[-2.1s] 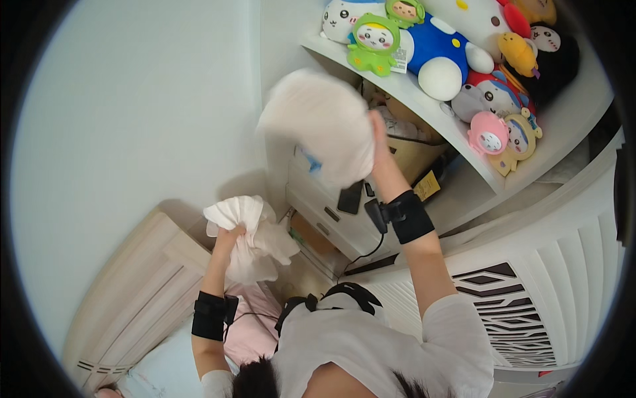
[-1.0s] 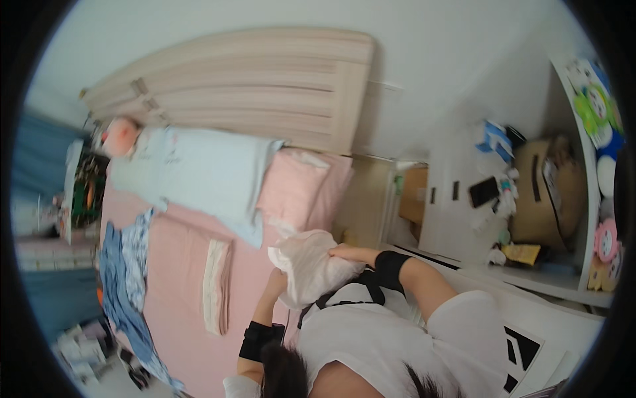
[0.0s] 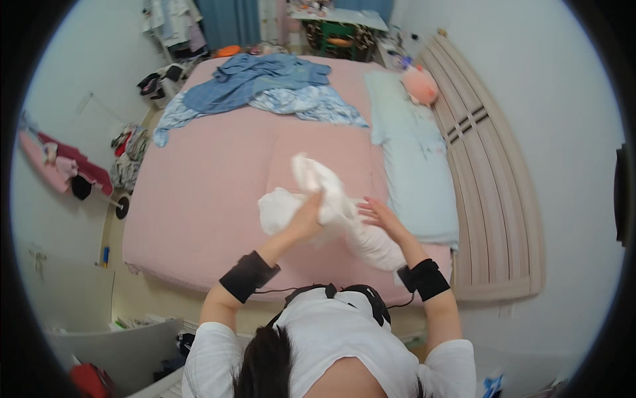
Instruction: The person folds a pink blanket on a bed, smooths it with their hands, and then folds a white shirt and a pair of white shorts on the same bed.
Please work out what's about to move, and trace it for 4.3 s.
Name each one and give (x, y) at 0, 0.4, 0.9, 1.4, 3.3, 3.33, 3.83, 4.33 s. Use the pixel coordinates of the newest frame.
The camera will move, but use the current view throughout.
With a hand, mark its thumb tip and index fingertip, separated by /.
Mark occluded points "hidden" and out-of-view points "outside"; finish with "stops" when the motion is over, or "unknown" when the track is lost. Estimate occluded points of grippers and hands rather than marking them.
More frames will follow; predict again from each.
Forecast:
white collared shirt: (323, 199) (355, 197) (366, 170) (372, 194) (263, 201) (264, 202) (264, 181) (252, 233)
left hand: (326, 221)/(323, 194) (339, 247)/(342, 235) (355, 169)/(337, 142) (333, 185)/(331, 177) (208, 201)/(202, 192) (208, 201)/(203, 194) (214, 198)/(212, 203) (188, 247)/(178, 252)
right hand: (372, 203)/(364, 201) (364, 170)/(356, 167) (397, 157)/(381, 155) (425, 158)/(408, 157) (308, 122)/(305, 113) (308, 123)/(305, 114) (301, 119)/(299, 122) (343, 195)/(293, 186)

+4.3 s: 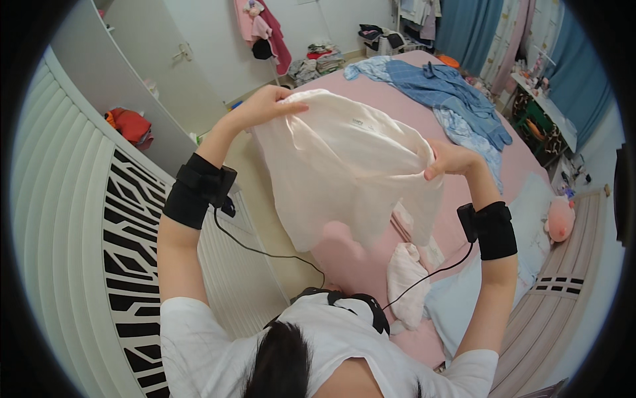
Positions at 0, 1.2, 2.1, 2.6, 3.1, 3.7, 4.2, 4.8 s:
white collared shirt: (348, 169) (289, 191) (324, 157) (339, 84) (345, 163) (343, 187) (341, 190) (344, 196)
left hand: (305, 109)/(296, 111) (284, 157)/(287, 155) (304, 93)/(292, 94) (284, 26)/(283, 39) (304, 186)/(295, 186) (289, 198)/(280, 201) (277, 188)/(275, 191) (277, 188)/(278, 192)
right hand: (422, 178)/(399, 150) (299, 206)/(299, 184) (357, 170)/(362, 167) (395, 78)/(400, 76) (381, 206)/(382, 201) (382, 235)/(383, 239) (339, 203)/(340, 201) (339, 261)/(342, 266)

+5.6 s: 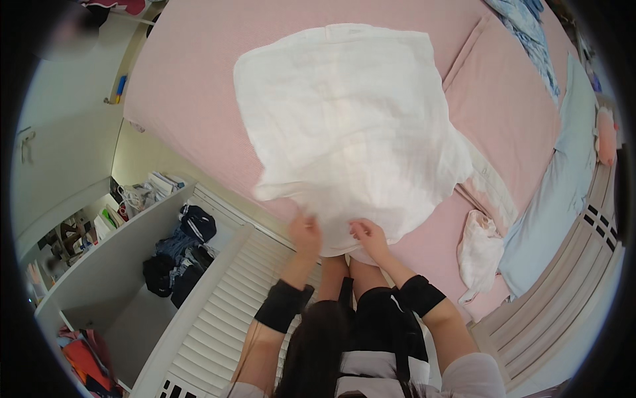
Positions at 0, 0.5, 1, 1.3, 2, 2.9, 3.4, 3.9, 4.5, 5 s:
white collared shirt: (350, 134) (361, 133) (365, 134) (360, 131) (332, 136) (331, 136) (340, 143) (346, 141) (348, 186) (347, 149)
left hand: (310, 210)/(304, 203) (319, 179)/(317, 168) (330, 73)/(325, 47) (301, 57)/(292, 50) (379, 74)/(363, 55) (298, 219)/(285, 206) (309, 236)/(308, 224) (326, 234)/(323, 227) (304, 252)/(299, 241) (290, 121)/(281, 123)
right hand: (354, 226)/(350, 224) (358, 216)/(361, 213) (445, 201)/(442, 201) (448, 181)/(445, 182) (338, 218)/(339, 204) (399, 217)/(406, 209) (401, 214)/(401, 213) (398, 217)/(400, 214) (409, 249)/(410, 243) (416, 135)/(414, 138)

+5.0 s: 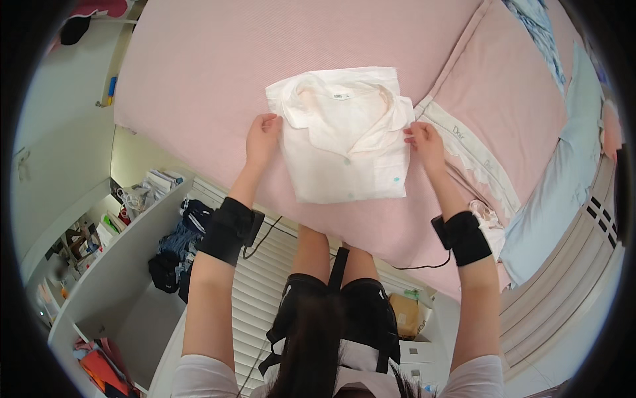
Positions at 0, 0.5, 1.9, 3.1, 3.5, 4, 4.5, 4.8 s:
white collared shirt: (343, 139) (342, 134) (342, 130) (340, 123) (341, 114) (353, 126) (365, 139) (365, 139)
white shorts: (489, 224) (489, 224) (489, 224) (489, 224) (489, 224) (489, 224) (489, 224) (483, 238)
left hand: (280, 117)/(271, 118) (287, 117)/(272, 110) (300, 114)/(301, 100) (302, 98)/(297, 92) (343, 152)/(352, 133) (359, 164)/(366, 135) (380, 208)/(394, 195) (408, 216)/(418, 205)
right hand: (414, 126)/(412, 128) (402, 124)/(404, 102) (392, 100)/(376, 85) (391, 113)/(391, 100) (377, 140)/(381, 126) (408, 208)/(412, 197) (459, 248)/(465, 244) (452, 232)/(451, 232)

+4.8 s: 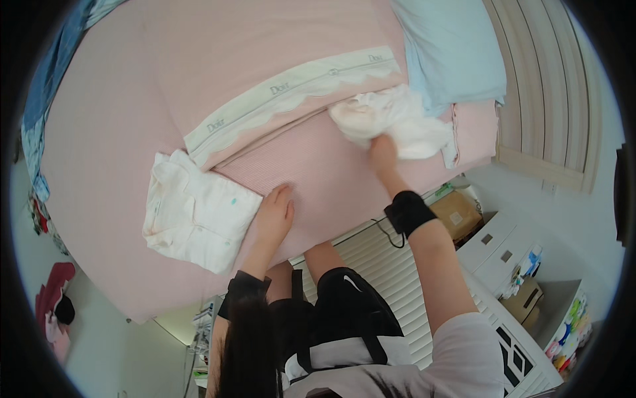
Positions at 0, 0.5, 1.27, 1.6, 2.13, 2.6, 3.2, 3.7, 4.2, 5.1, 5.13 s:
white shorts: (390, 121) (304, 190) (297, 205) (292, 207) (332, 150) (334, 147) (327, 155) (324, 173) (307, 206) (128, 253) (130, 248)
left hand: (290, 204)/(287, 187) (315, 215)/(305, 191) (348, 222)/(330, 209) (332, 226)/(321, 213) (295, 235)/(296, 218) (314, 171)/(295, 145) (267, 184)/(269, 179) (295, 166)/(273, 147) (285, 260)/(271, 247) (120, 278)/(110, 274) (125, 277)/(116, 275)
right hand: (369, 145)/(370, 144) (351, 216)/(352, 215) (333, 185)/(332, 182) (331, 183)/(330, 176) (411, 155)/(412, 149) (400, 166)/(391, 146) (380, 167)/(385, 161) (388, 178)/(389, 170) (372, 209)/(370, 195) (139, 189)/(143, 176) (143, 192)/(146, 179)

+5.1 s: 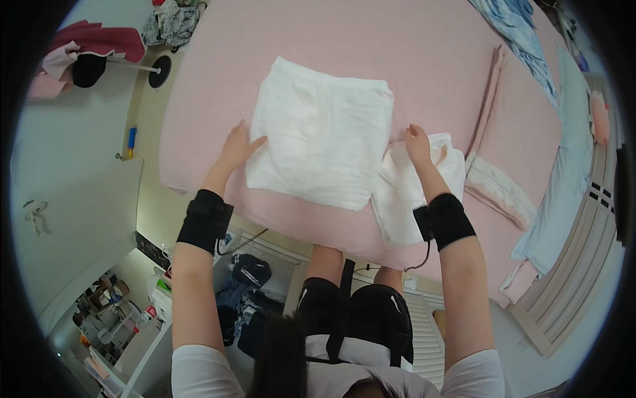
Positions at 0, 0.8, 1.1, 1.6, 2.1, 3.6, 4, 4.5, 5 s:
white shorts: (320, 134) (316, 133) (305, 131) (293, 129) (305, 165) (327, 137) (322, 131) (305, 171) (236, 78)
left hand: (262, 141)/(244, 124) (244, 181)/(240, 181) (276, 161)/(266, 149) (318, 130)/(308, 116) (352, 243)/(354, 234) (283, 204)/(273, 204) (292, 186)/(285, 181) (261, 243)/(252, 243) (137, 62)/(142, 41)
right hand: (405, 131)/(409, 126) (374, 133)/(389, 122) (331, 153)/(334, 133) (338, 151)/(345, 131) (326, 143)/(331, 124) (380, 190)/(385, 173) (375, 186)/(384, 183) (363, 226)/(369, 217) outside

